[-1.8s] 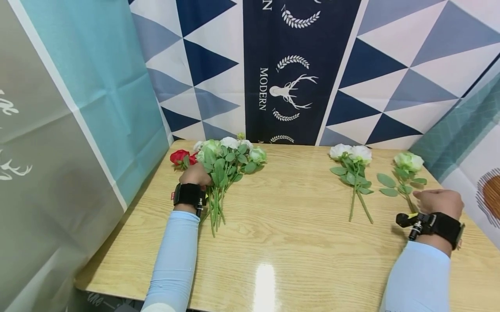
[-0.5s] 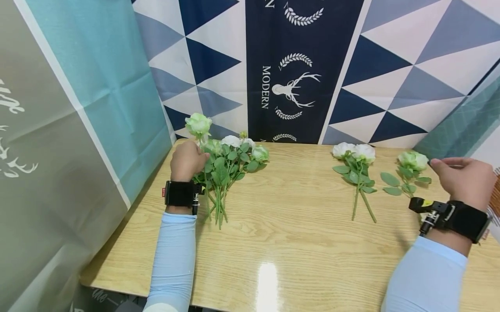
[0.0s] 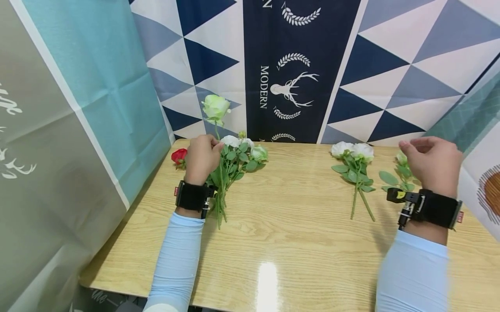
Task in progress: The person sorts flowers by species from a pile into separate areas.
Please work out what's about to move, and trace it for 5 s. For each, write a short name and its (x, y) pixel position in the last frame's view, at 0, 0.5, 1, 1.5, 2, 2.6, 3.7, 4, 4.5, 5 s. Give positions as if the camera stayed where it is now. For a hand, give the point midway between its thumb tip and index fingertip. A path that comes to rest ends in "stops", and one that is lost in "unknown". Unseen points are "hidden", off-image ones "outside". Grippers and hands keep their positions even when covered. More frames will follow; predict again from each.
pale green rose with bare stem: (216, 114) (242, 110) (256, 114) (263, 119) (264, 120) (273, 149) (258, 140) (247, 129) (244, 112) (301, 90)
left hand: (230, 147) (252, 143) (268, 144) (279, 148) (279, 149) (284, 157) (283, 153) (278, 150) (270, 142) (242, 138)
right hand: (416, 142) (355, 138) (297, 154) (278, 171) (279, 171) (284, 169) (282, 171) (281, 167) (295, 154) (344, 139)

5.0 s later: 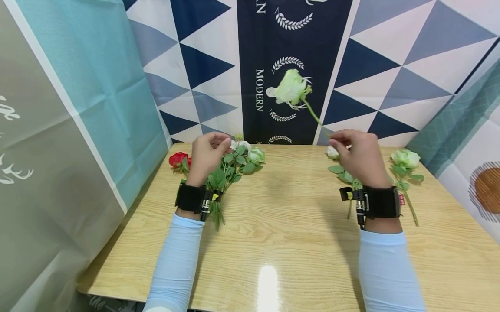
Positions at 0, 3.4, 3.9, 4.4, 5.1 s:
pale green rose with bare stem: (295, 92) (385, 163) stops
left hand: (239, 140) (227, 180) (231, 183) (231, 179) (227, 180)

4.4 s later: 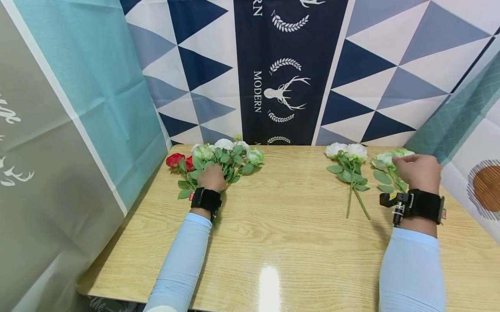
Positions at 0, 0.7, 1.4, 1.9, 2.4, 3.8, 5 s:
white rose spray with green bud: (226, 153) (225, 151) (221, 142) (221, 130) (229, 121) (274, 122) (284, 143)
left hand: (230, 180) (226, 181) (224, 169) (222, 158) (233, 154) (277, 162) (272, 159)
right hand: (406, 160) (404, 159) (402, 159) (399, 156) (366, 148) (283, 147) (279, 152)

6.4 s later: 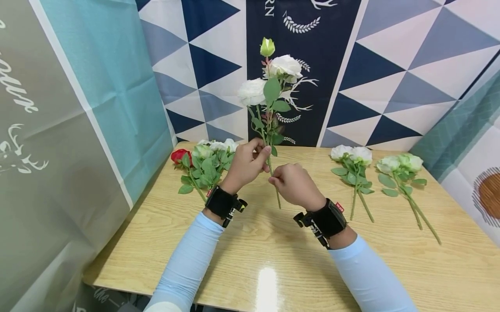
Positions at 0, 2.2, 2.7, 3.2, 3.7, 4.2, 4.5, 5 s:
white rose spray with green bud: (270, 108) hidden (325, 157) (328, 160) stops
pale green rose with leafy stem: (259, 161) (259, 161) (259, 161) (259, 163) (254, 142) (255, 124) (264, 117) (281, 120)
left hand: (278, 150) (237, 185) (237, 185) (237, 181) (238, 175) (230, 164) (249, 161) (275, 167)

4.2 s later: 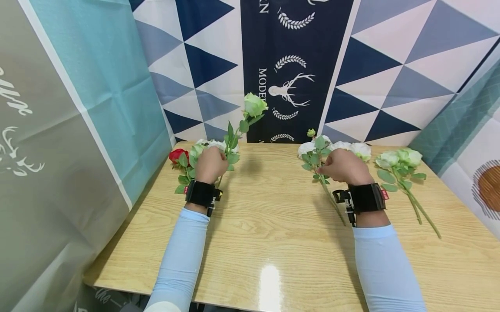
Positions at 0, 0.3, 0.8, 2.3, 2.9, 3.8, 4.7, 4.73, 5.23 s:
pale green rose with leafy stem: (247, 121) (255, 114) (272, 117) (279, 149) (277, 116) (257, 101) (314, 66) (316, 66) (348, 78)
left hand: (228, 163) (247, 159) (272, 164) (275, 160) (282, 162) (277, 154) (239, 144) (237, 144) (211, 156)
right hand: (332, 173) (317, 167) (290, 154) (283, 156) (283, 153) (275, 174) (317, 150) (320, 149) (366, 148)

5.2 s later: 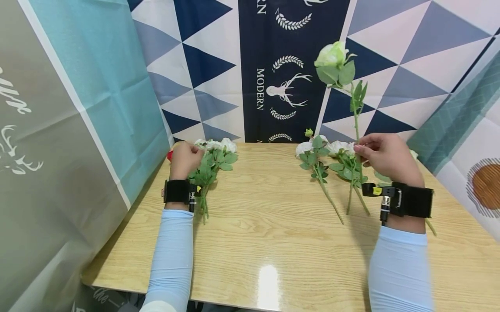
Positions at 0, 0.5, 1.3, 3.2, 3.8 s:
pale green rose with leafy stem: (345, 78) (381, 100) hidden (394, 156) (394, 156)
red rose: (170, 156) (170, 156) (170, 156) (181, 152) (179, 129)
left hand: (209, 156) (197, 170) (194, 179) (196, 181) (192, 167)
right hand: (362, 147) (400, 158) unknown

